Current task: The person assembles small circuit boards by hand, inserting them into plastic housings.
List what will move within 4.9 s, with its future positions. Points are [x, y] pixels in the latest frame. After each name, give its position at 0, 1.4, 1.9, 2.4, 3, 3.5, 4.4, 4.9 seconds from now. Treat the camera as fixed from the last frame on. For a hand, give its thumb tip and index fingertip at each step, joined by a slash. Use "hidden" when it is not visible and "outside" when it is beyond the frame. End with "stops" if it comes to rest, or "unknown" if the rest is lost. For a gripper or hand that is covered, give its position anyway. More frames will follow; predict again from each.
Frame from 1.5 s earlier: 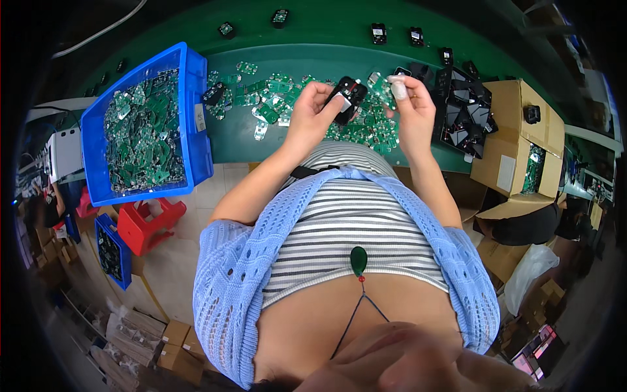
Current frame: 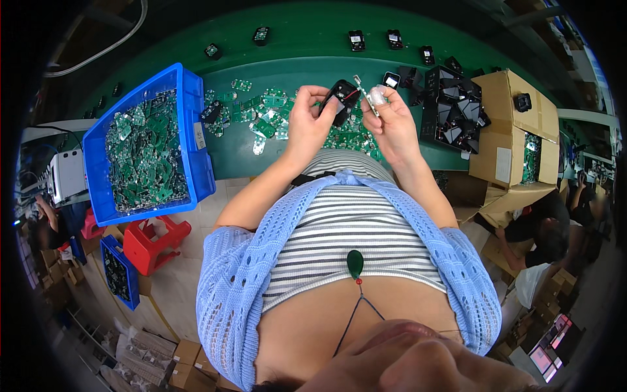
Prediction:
green circuit board: [366, 96] [351, 95] [354, 97] [350, 88] [356, 85] [358, 92] [355, 92] [353, 88]
left hand: [335, 99]/[326, 92] [350, 102]/[337, 96] [352, 106]/[340, 100] [346, 98]/[348, 91] [349, 95]/[348, 89] [354, 106]/[347, 81] [352, 105]/[350, 83] [350, 97]/[346, 77]
right hand: [379, 90]/[378, 89] [366, 98]/[374, 86] [355, 104]/[357, 94] [364, 98]/[364, 92] [366, 97]/[369, 92] [367, 101]/[370, 95] [373, 115]/[371, 104] [373, 109]/[368, 97]

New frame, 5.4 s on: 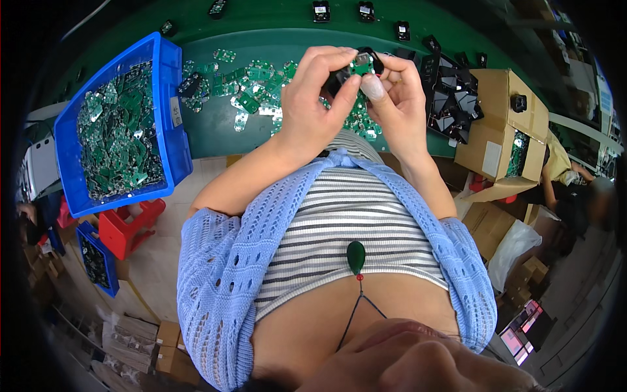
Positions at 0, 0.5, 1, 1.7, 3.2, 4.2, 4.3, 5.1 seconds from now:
black plastic housing: [351, 73] [337, 87] [310, 73] [271, 34] [292, 39] outside stops
green circuit board: [362, 67] [336, 96] [306, 83] [271, 33] [292, 38] outside stops
black plastic housing: [320, 12] [320, 12] [320, 12] [320, 12] [320, 12] [297, 38] stops
left hand: [358, 78]/[351, 56] [338, 82]/[345, 70] [312, 82]/[305, 69] [287, 55]/[288, 51] [292, 41]/[287, 40] [296, 25]/[298, 15] [288, 23]/[291, 13] [260, 7]/[252, 7]
right hand: [367, 80]/[375, 57] [354, 106]/[358, 80] [325, 100]/[322, 85] [307, 62]/[300, 46] [311, 49]/[318, 36] [306, 26]/[302, 25] [308, 32]/[305, 30] [288, 15]/outside

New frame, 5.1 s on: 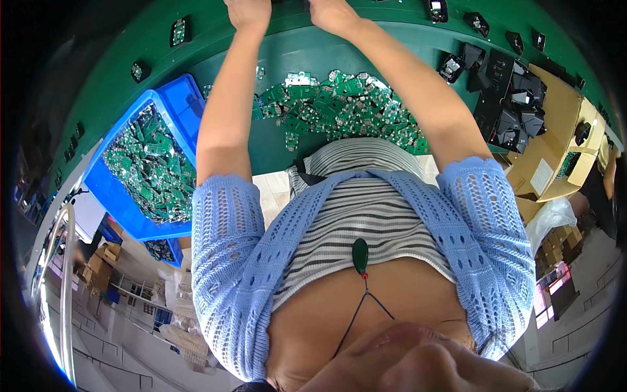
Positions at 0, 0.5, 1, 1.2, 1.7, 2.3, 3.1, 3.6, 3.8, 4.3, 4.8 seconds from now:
black plastic housing: [330, 18] [328, 15] [329, 43] [350, 87] [351, 122] [336, 124] [381, 138] [381, 158] [380, 161] [381, 171] [390, 198]
green circuit board: hidden hidden hidden hidden hidden hidden [408, 117] [408, 171] [403, 165] [397, 166] [403, 175]
left hand: outside [323, 14]/[305, 11] [325, 44]/[321, 27] [348, 80]/[341, 71] [345, 105]/[336, 97] [331, 114]/[334, 108] [380, 127]/[378, 113] [384, 146]/[381, 134] [384, 149]/[382, 136] [395, 163]/[391, 139] [395, 182]/[406, 184]
right hand: [312, 0]/outside [352, 22]/[355, 7] [378, 92]/[384, 82] [379, 87]/[387, 78] [384, 121]/[384, 109] [371, 81]/[373, 66] [418, 127]/[421, 108] [425, 184]/[444, 163] [421, 181]/[439, 158] [412, 183]/[418, 173] [418, 183]/[426, 188]

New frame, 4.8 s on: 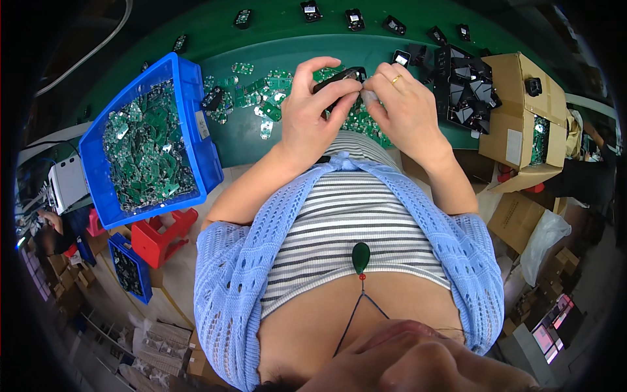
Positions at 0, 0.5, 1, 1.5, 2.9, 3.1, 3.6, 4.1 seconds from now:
black plastic housing: [340, 86] [336, 99] [332, 85] [332, 79] [327, 75] [330, 71] [334, 73] [353, 71]
green circuit board: [351, 78] [352, 86] [341, 75] [342, 71] [333, 63] [331, 64] [331, 86] [355, 76]
left hand: [347, 92]/[354, 82] [352, 98]/[351, 89] [347, 90]/[344, 63] [346, 89]/[347, 64] [336, 77]/[331, 50] [331, 76]/[325, 52] [335, 79]/[334, 65] [348, 83]/[344, 73]
right hand: [369, 93]/[374, 88] [365, 98]/[366, 90] [364, 98]/[370, 89] [365, 93]/[368, 83] [347, 74]/[358, 56] [348, 78]/[361, 56] [360, 91]/[371, 75] [365, 91]/[364, 78]

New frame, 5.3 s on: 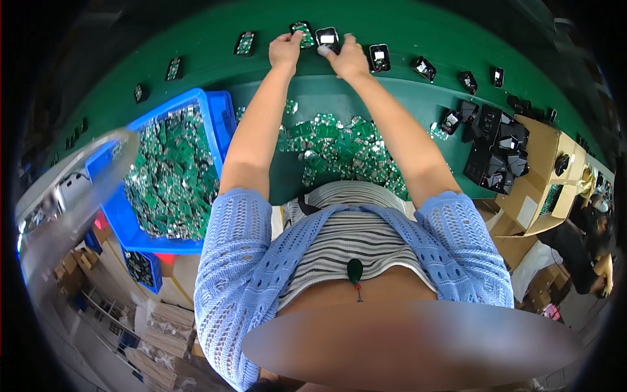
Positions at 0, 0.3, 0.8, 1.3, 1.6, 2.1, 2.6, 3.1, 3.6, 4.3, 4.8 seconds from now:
black plastic housing: [302, 35] [298, 39] [290, 46] stops
black plastic housing: [327, 39] [336, 46] [325, 82] [341, 151] [360, 159] [369, 179] [378, 187] [387, 209] [388, 215] [388, 227] [391, 228]
green circuit board: hidden hidden hidden hidden [405, 154] [393, 173] [388, 174] [400, 185] [403, 191] [403, 199] [406, 199]
left hand: [305, 31]/[300, 36] [327, 29]/[321, 17] [321, 74]/[317, 66] [337, 142]/[332, 142] [354, 150]/[347, 146] [371, 166]/[364, 159] [389, 181]/[382, 162] [396, 193]/[402, 191] [401, 200]/[403, 184] [397, 208]/[404, 199] [399, 208]/[409, 204]
right hand: [323, 50]/[351, 40] [331, 50]/[341, 42] [367, 111]/[364, 91] [390, 127]/[390, 117] [408, 161]/[406, 149] [409, 180]/[417, 164] [404, 187]/[411, 174] [409, 194]/[414, 194] [414, 201]/[418, 199] [411, 208]/[421, 214] [414, 203]/[421, 208]

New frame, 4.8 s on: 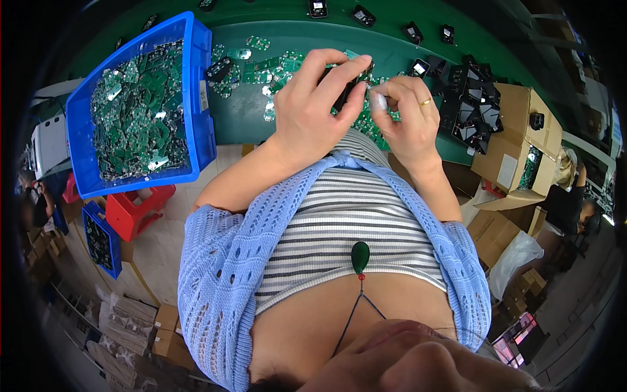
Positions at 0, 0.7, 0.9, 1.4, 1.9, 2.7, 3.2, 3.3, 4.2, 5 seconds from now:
left hand: [358, 84]/[366, 62] [360, 85]/[371, 66] [352, 85]/[356, 60] [354, 80]/[354, 55] [355, 81]/[360, 57] [355, 74]/[354, 50] [357, 77]/[360, 51] [356, 78]/[359, 52] [366, 85]/[377, 65] [357, 76]/[355, 50]

